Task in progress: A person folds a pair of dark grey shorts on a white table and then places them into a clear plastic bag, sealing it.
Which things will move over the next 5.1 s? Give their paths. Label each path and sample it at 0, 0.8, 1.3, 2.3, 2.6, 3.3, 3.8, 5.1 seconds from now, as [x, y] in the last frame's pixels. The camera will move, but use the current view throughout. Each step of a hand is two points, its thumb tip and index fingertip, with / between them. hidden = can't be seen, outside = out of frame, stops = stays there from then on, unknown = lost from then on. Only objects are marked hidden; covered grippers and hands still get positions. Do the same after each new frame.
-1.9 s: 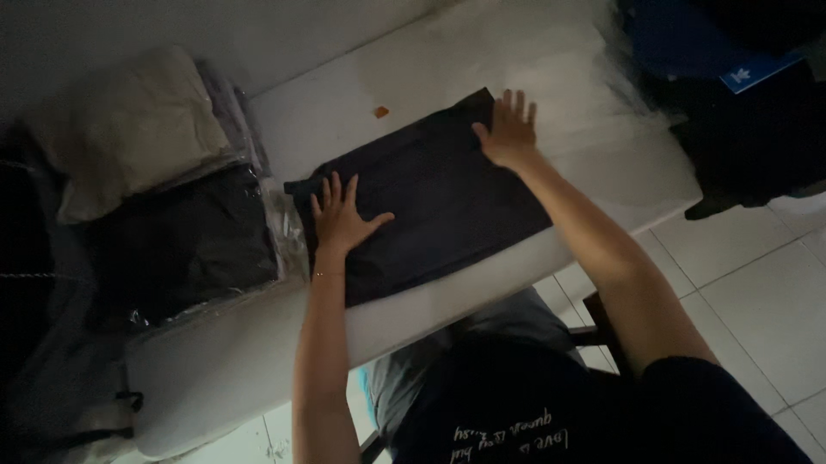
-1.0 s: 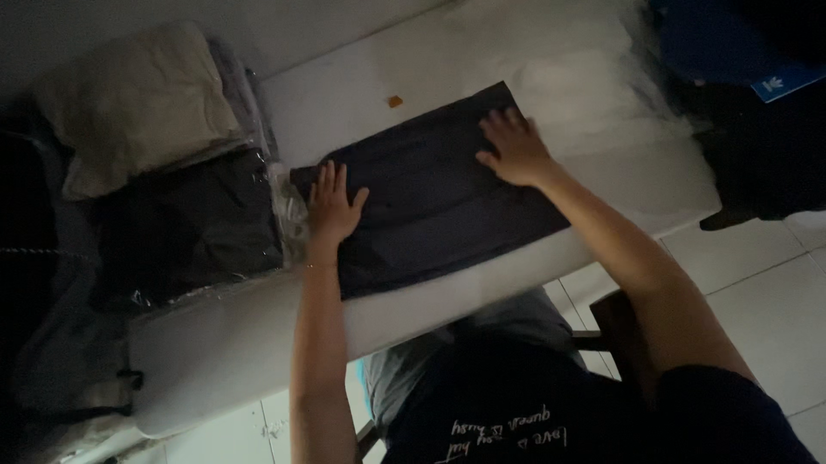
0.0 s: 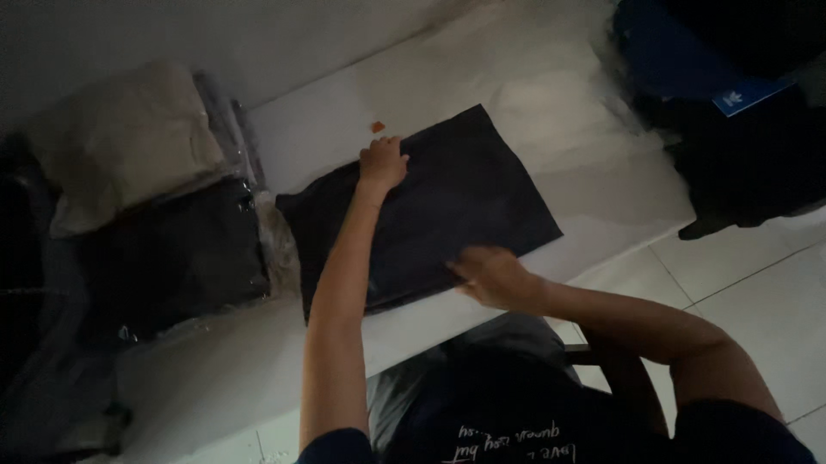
dark grey shorts: [419, 213] [423, 222] [391, 124] [421, 216] [419, 215] stops
left hand: [407, 155]/[399, 143] [317, 213]/[304, 197] [252, 200]/[242, 178] [306, 311]/[295, 302] [312, 301]/[306, 294] [328, 299]/[320, 293] [307, 292]/[326, 288] [373, 249]/[377, 242]
right hand: [455, 290]/[453, 268] [470, 128]/[467, 118] [509, 74]/[507, 65] [353, 266]/[352, 262] [341, 214]/[341, 211] [321, 269]/[315, 278] [318, 262]/[304, 261] [392, 214]/[393, 212]

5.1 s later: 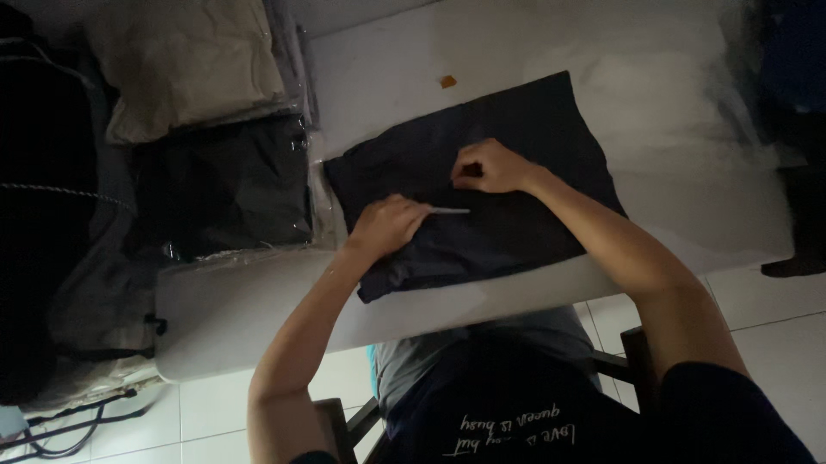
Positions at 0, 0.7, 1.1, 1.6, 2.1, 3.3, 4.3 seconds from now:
left hand: [424, 217]/[429, 210] [415, 202]/[411, 196] [416, 206]/[415, 199] [411, 196]/[410, 188] [414, 194]/[412, 193] [415, 188]/[419, 171] [567, 94]/[559, 75]
right hand: [451, 183]/[452, 181] [458, 197]/[457, 193] [452, 185]/[461, 182] [459, 194]/[458, 185] [453, 188]/[462, 186] [488, 133]/[484, 123] [606, 211]/[622, 214]

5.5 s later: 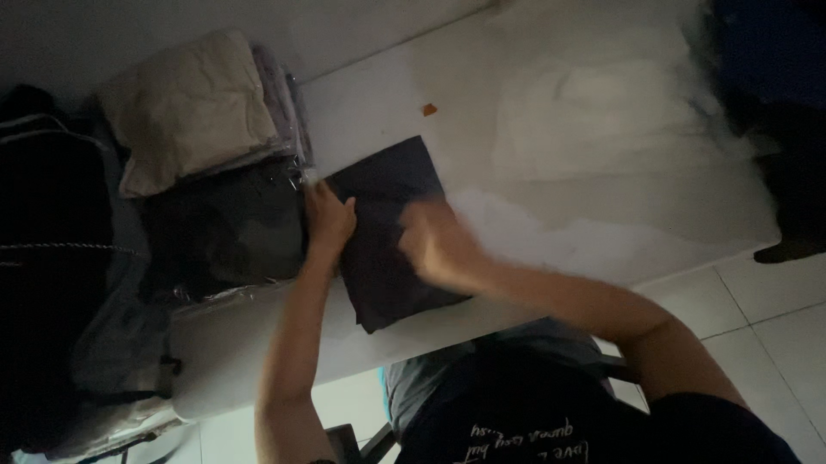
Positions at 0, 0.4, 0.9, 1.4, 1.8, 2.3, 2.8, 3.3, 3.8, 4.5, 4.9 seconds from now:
dark grey shorts: [395, 236] [433, 215] [450, 210] stops
left hand: [348, 199]/[320, 179] [379, 186]/[357, 160] [499, 249]/[488, 205] [474, 172]/[477, 152] [504, 159]/[491, 138] [499, 176]/[487, 143] [487, 267]/[473, 228] [520, 300]/[533, 289] [465, 264]/[449, 228] [413, 198]/[391, 179] [409, 193]/[364, 182]
right hand: [411, 245]/[406, 224] [464, 193]/[478, 157] [447, 151]/[459, 129] [485, 189]/[500, 173] [532, 285]/[541, 287] [514, 295]/[547, 297] [441, 175]/[453, 147] [439, 175]/[450, 145] [439, 173]/[449, 141] [446, 159]/[451, 132] [484, 168]/[505, 151]

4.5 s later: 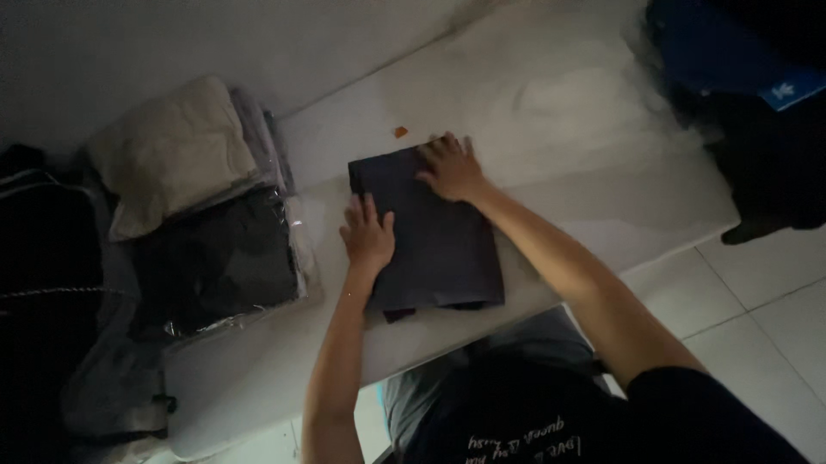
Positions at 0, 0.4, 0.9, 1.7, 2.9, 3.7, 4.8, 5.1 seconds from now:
dark grey shorts: [426, 229] [427, 226] [401, 152] [428, 225] [426, 225] stops
left hand: [390, 213]/[368, 197] [384, 209]/[342, 202] [361, 173]/[337, 154] [358, 241]/[349, 242] [421, 321]/[426, 324] [423, 324]/[427, 322] [421, 333]/[423, 326] [426, 328]/[424, 320]
right hand: [418, 173]/[420, 148] [455, 178]/[474, 160] [430, 135]/[440, 107] [438, 292]/[429, 282] [515, 170]/[505, 176] [511, 165]/[504, 171] [503, 159]/[508, 166] [495, 169]/[509, 165]

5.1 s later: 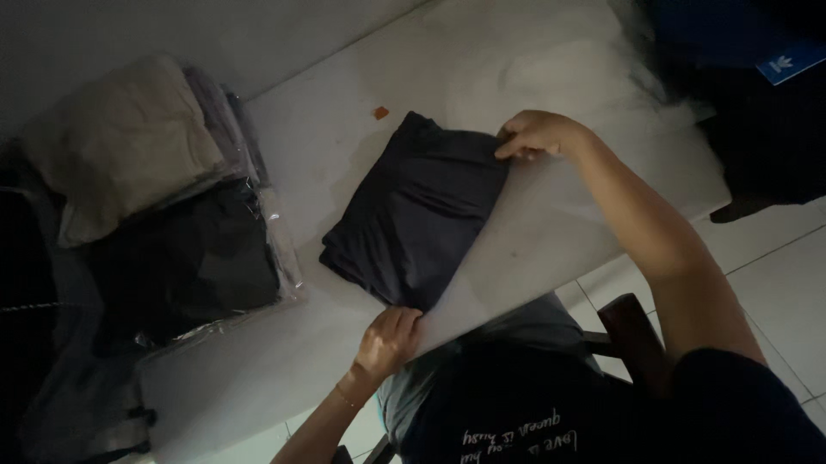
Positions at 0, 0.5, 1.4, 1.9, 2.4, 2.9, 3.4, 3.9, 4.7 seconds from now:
clear plastic bag: hidden hidden [565, 57] [546, 69] [540, 79] [518, 114] [409, 199] [414, 201] [430, 192]
left hand: [422, 325]/[419, 317] [425, 312]/[434, 293] [485, 144]/[468, 117] [491, 155]/[475, 137] [540, 120]/[538, 82] [481, 108]/[485, 107] [341, 188]/[341, 171] [419, 244]/[408, 206] [419, 223]/[403, 216]
right hand: [488, 155]/[501, 150] [461, 165]/[459, 127] [525, 91]/[552, 46] [522, 89]/[531, 67] [536, 96]/[532, 68] [541, 76]/[542, 79] [492, 131]/[492, 129] [469, 138]/[471, 119] [484, 111]/[484, 96]

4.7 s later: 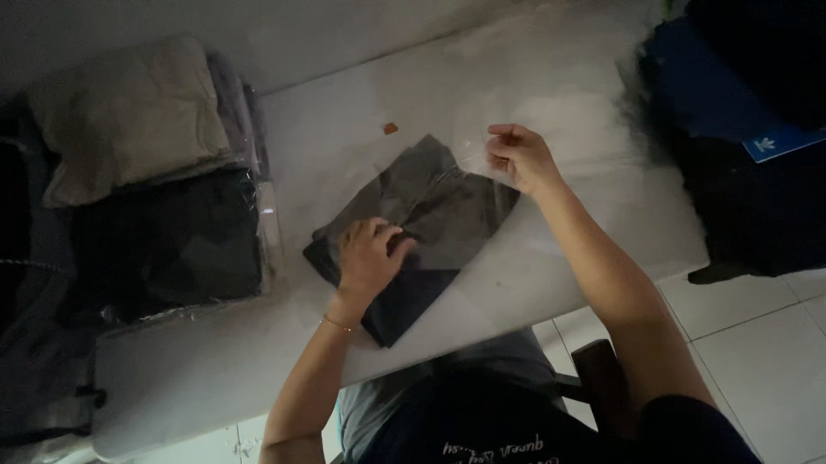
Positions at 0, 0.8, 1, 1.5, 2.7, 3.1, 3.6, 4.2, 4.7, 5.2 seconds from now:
dark grey shorts: [408, 238] [408, 238] [408, 238] [408, 238] [405, 238] [404, 239] [504, 170] [470, 188] [475, 178] [512, 113]
clear plastic bag: [426, 213] [409, 205] [394, 214] [358, 255] [360, 247] [362, 248] [371, 223] [362, 229] [362, 234] [354, 241]
left hand: [410, 241]/[396, 232] [359, 263]/[353, 259] [253, 318]/[265, 269] [290, 181]/[292, 186] [390, 263]/[392, 242] [382, 332]/[406, 257] [409, 292]/[423, 241] [423, 228]/[418, 200] [437, 235]/[421, 212] [451, 246]/[426, 241]
right hand: [489, 145]/[491, 130] [460, 161]/[516, 101] [458, 173]/[468, 118] [496, 151]/[423, 171] [455, 172]/[463, 169] [439, 209]/[457, 181] [545, 149]/[576, 105] [474, 196]/[474, 189] [470, 209]/[474, 201] [542, 127]/[551, 87]

